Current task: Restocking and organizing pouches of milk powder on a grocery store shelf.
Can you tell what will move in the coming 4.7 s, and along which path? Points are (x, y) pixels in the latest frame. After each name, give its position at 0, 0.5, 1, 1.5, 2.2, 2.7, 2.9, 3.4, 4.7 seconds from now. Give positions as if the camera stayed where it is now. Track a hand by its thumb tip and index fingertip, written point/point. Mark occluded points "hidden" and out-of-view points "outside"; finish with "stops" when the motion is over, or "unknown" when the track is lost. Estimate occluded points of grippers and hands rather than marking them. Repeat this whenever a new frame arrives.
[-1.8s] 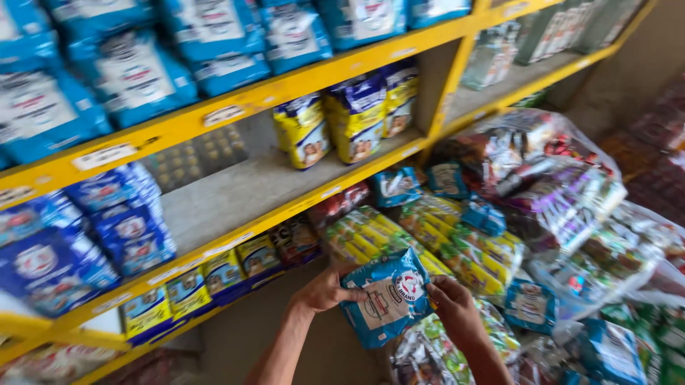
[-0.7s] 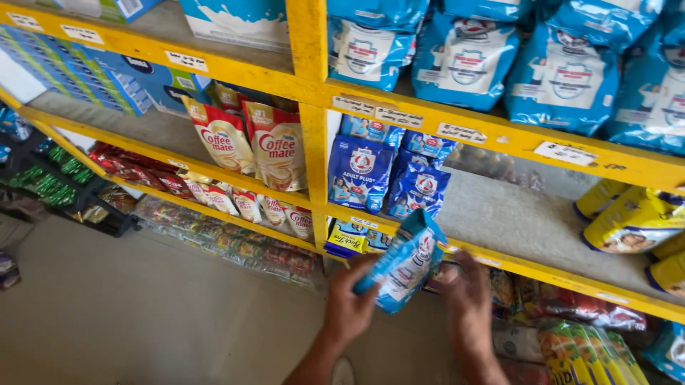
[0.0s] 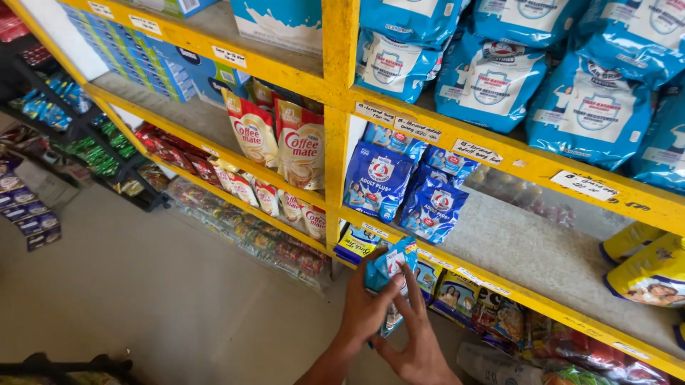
blue Bear Brand milk powder pouch: (392, 280) (388, 291) (392, 291) (376, 260) (281, 209) (352, 219) (397, 199) (521, 201) outside
left hand: (397, 280)/(385, 253) (346, 260)/(365, 249) (349, 256)/(345, 253) (371, 210)/(369, 202) (290, 166)/(291, 163) (387, 168)/(381, 149) (424, 127)/(406, 124) (503, 116)/(473, 101) outside
right hand: (377, 334)/(393, 283) (411, 303)/(412, 284) (421, 304)/(423, 281) (405, 269)/(405, 240) (376, 229)/(396, 183) (379, 237)/(385, 199) (414, 226)/(419, 184) (483, 226)/(473, 183) outside

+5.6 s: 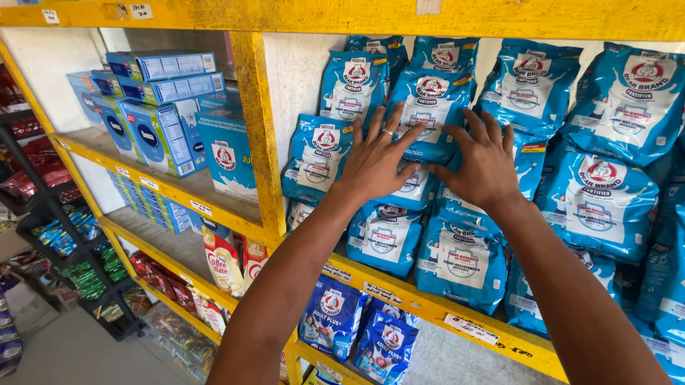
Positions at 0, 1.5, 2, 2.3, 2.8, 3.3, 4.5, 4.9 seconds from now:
blue Bear Brand milk powder pouch: (427, 112) (431, 127) stops
left hand: (415, 170)/(423, 125) (379, 275)/(379, 262) outside outside unknown
right hand: (434, 172)/(447, 126) outside outside outside unknown

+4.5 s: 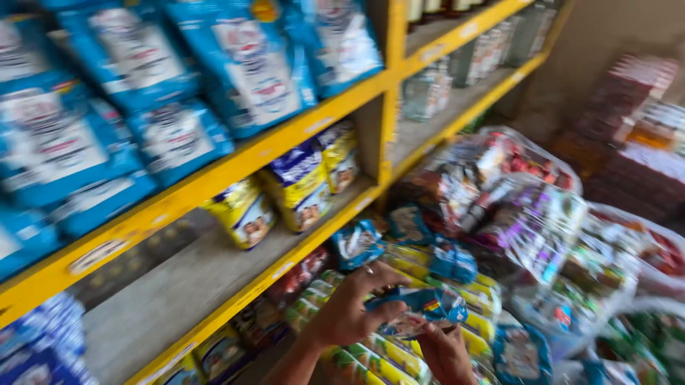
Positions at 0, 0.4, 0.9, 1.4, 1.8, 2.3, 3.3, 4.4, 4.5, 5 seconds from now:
blue Bear Brand milk powder pouch: (420, 308) (316, 340) outside outside outside outside outside outside outside outside
left hand: (395, 311)/(401, 279) (292, 366)/(278, 356) outside outside outside outside (66, 93)/outside (22, 40)/(52, 35) (49, 29)/(75, 31) outside
right hand: (431, 323)/(424, 306) (354, 322)/(350, 295) (243, 365)/(242, 332) outside outside outside (93, 89)/outside (119, 109)/(148, 58) (129, 133)/(157, 41) outside

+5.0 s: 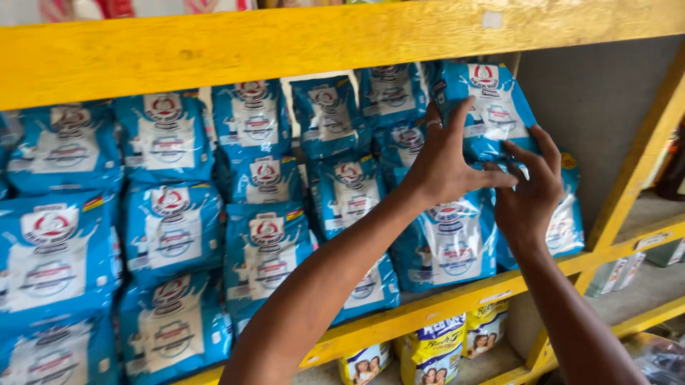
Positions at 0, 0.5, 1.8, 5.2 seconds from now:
blue Bear Brand milk powder pouch: (487, 110) (485, 86) hidden (423, 153)
left hand: (505, 170)/(452, 88) (487, 121)/(480, 74) outside outside
right hand: (490, 170)/(505, 150) (492, 121)/(507, 101) outside unknown

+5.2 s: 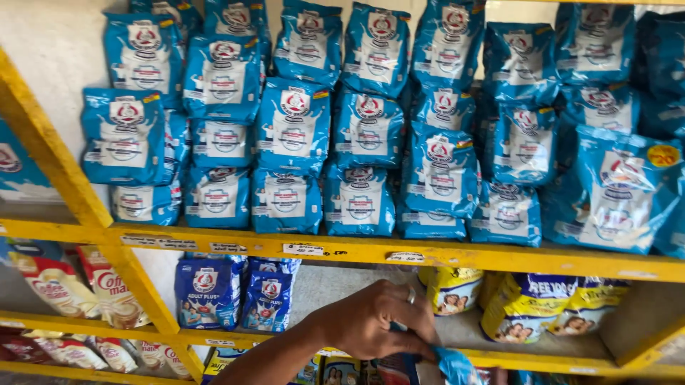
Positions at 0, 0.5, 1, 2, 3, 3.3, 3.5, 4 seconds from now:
blue Bear Brand milk powder pouch: (441, 369) (449, 338) (453, 321) (465, 105) (467, 120) (464, 102) (448, 89) (387, 98)
left hand: (428, 358)/(433, 348) outside (417, 326)/(405, 264) (448, 119)/(436, 94) (458, 167)/(461, 117) (458, 142)/(455, 105) (443, 134)/(435, 96) (393, 141)/(382, 103)

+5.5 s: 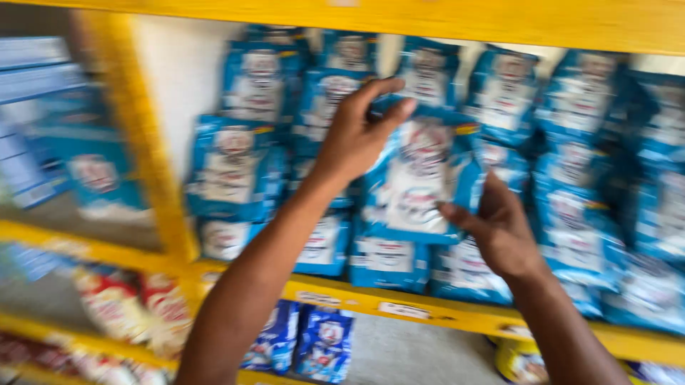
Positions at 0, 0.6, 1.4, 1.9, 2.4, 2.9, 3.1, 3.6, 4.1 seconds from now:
blue Bear Brand milk powder pouch: (420, 176) outside outside outside outside outside outside hidden hidden
left hand: (411, 111)/(407, 92) outside outside outside outside outside outside outside outside
right hand: (447, 212)/(451, 173) outside outside outside outside outside outside outside outside

